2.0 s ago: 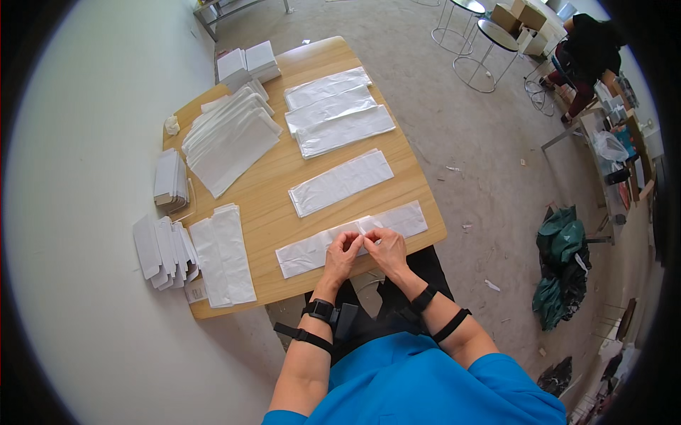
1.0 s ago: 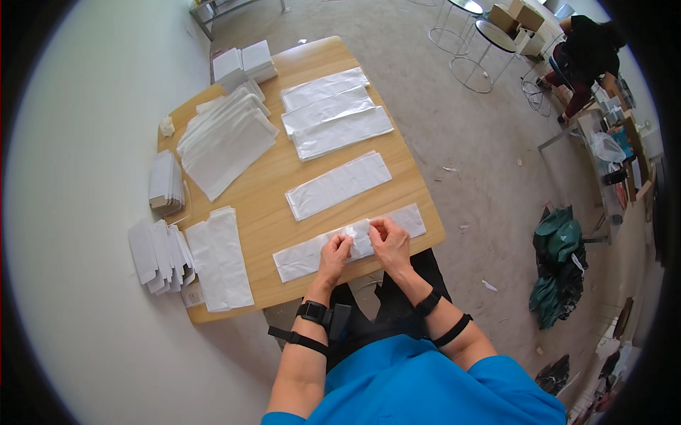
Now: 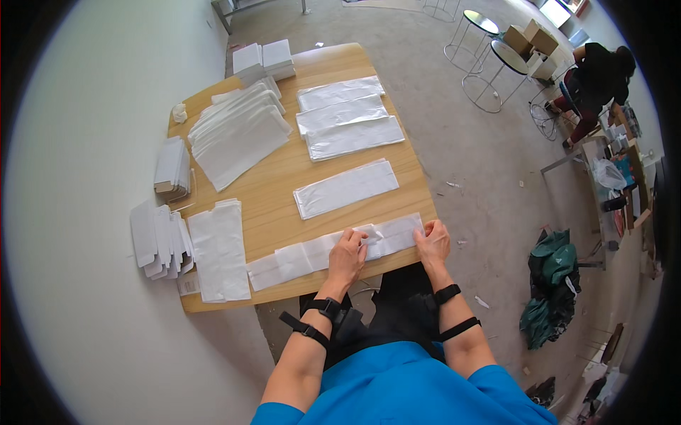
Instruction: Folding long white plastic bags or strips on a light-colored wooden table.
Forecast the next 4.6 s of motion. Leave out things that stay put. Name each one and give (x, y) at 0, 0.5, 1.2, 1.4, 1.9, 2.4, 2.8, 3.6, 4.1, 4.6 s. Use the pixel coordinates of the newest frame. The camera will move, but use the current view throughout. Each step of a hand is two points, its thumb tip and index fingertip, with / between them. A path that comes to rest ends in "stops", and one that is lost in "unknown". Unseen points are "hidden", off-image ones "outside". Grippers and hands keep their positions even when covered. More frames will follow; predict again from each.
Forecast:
long white plastic strip: (333, 250) (335, 250) (327, 253) (328, 253) (328, 252) (315, 253) (317, 254) (354, 248) (363, 243) (366, 243)
left hand: (366, 245)/(365, 236) (373, 253)/(370, 228) (335, 242)/(317, 231) (333, 243)/(314, 230) (330, 246)/(313, 229) (288, 247)/(281, 240) (262, 281)/(253, 285) (330, 276)/(306, 251) (340, 276)/(324, 245) (339, 278)/(324, 247)
right hand: (420, 230)/(429, 226) (417, 233)/(422, 227) (378, 242)/(381, 244) (380, 235)/(384, 237) (377, 234)/(382, 237) (377, 232)/(382, 235) (344, 278)/(347, 277) (397, 225)/(393, 228) (413, 216)/(410, 219) (427, 214)/(437, 208)

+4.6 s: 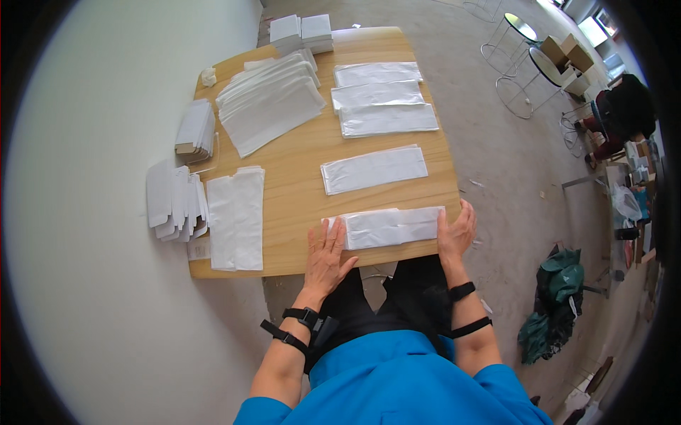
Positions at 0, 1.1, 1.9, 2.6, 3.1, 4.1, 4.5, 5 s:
long white plastic strip: (387, 227) (382, 226) (390, 225) (395, 227) (433, 222) stops
long white plastic strip: (375, 169) (375, 169) (375, 169) (375, 169) (375, 169) (374, 157) (340, 220) (345, 242)
left hand: (354, 260)/(344, 226) (318, 238)/(318, 238) (357, 238)/(356, 231) (355, 242)/(354, 233) (331, 232)/(330, 223) (340, 164)/(342, 166) (279, 227)/(285, 220) (294, 240)/(294, 244)
right hand: (451, 207)/(461, 203) (361, 224)/(360, 225) (388, 221)/(396, 227) (409, 220)/(422, 217) (365, 187)/(370, 185) (366, 174)/(351, 194) (403, 213)/(395, 210) (398, 233)/(400, 232)

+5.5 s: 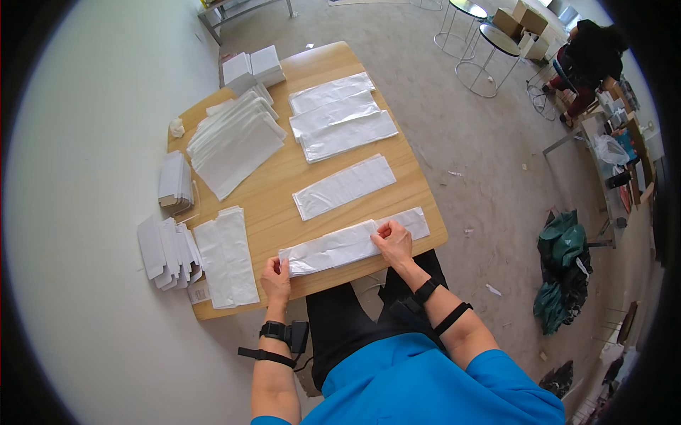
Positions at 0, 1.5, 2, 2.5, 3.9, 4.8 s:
left hand: (287, 259)/(283, 262) (362, 239)/(362, 241) (358, 239)/(358, 242) (352, 234)/(354, 240) (350, 238)/(353, 244) (362, 237)/(357, 237)
right hand: (375, 235)/(382, 232) (366, 242)/(369, 243) (365, 241)/(369, 244) (378, 238)/(382, 231) (369, 231)/(374, 227) (370, 249)/(365, 237)

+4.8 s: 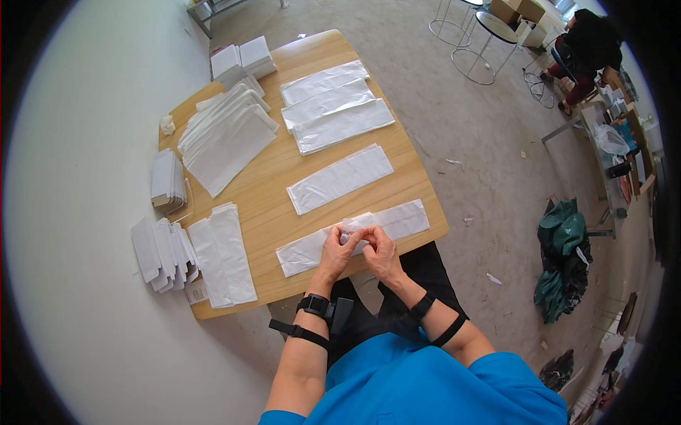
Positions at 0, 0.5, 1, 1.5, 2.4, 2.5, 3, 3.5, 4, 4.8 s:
left hand: (359, 231)/(354, 231) (350, 231)/(351, 233) (352, 232)/(350, 236) (343, 229)/(347, 230) (353, 245)/(352, 237) (366, 237)/(366, 228) (375, 238)/(368, 220) (338, 238)/(325, 231) (337, 240)/(332, 240) (330, 243)/(328, 245)
right hand: (368, 243)/(363, 231) (371, 223)/(375, 221) (368, 229)/(372, 228) (377, 222)/(376, 214) (411, 210)/(416, 205) (418, 211)/(426, 206) (420, 215)/(424, 212) (344, 247)/(345, 239) (376, 232)/(377, 232) (381, 238)/(382, 236)

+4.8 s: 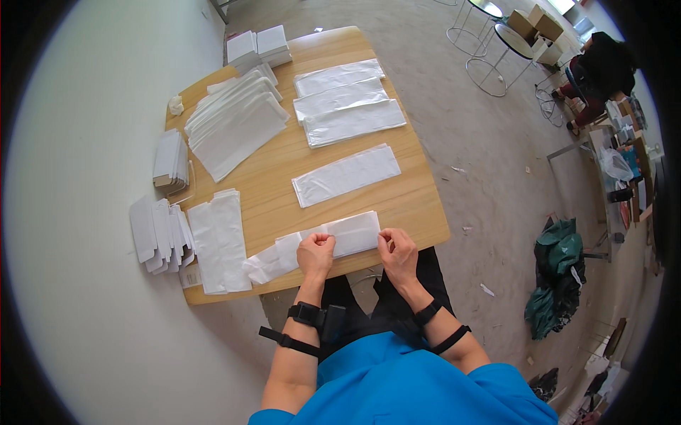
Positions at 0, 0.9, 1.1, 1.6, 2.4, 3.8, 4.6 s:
long white plastic strip: (322, 240) (319, 241) (319, 241) (318, 240) (308, 245) stops
left hand: (331, 237)/(328, 240) (331, 238)/(323, 242) (332, 239)/(323, 242) (330, 227)/(334, 230) (257, 271)/(242, 271) (271, 277)/(261, 276) (269, 268)/(266, 273)
right hand: (383, 237)/(384, 236) (378, 221)/(383, 225) (378, 221)/(384, 225) (361, 225)/(363, 223) (367, 235)/(369, 238) (296, 248)/(292, 246) (288, 248)/(291, 245)

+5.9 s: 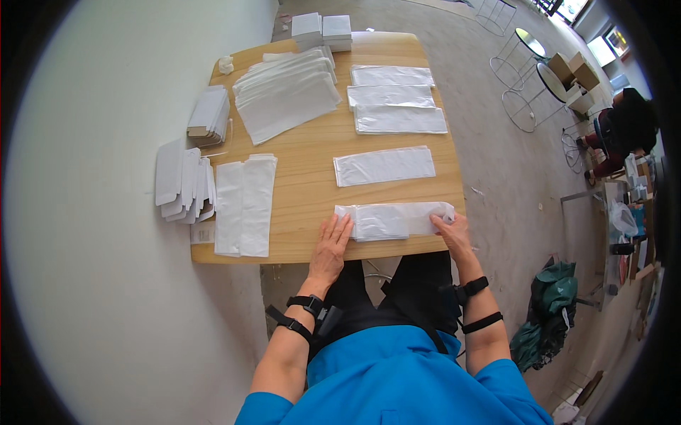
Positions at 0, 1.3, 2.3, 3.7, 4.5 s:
left hand: (340, 243)/(351, 221) (341, 246)/(352, 227) (348, 242)/(350, 226) (364, 229)/(366, 222) (359, 230)/(360, 220)
right hand: (433, 217)/(433, 214) (434, 215)/(440, 211) (372, 222)/(370, 216) (396, 217)/(401, 224) (431, 214)/(434, 210)

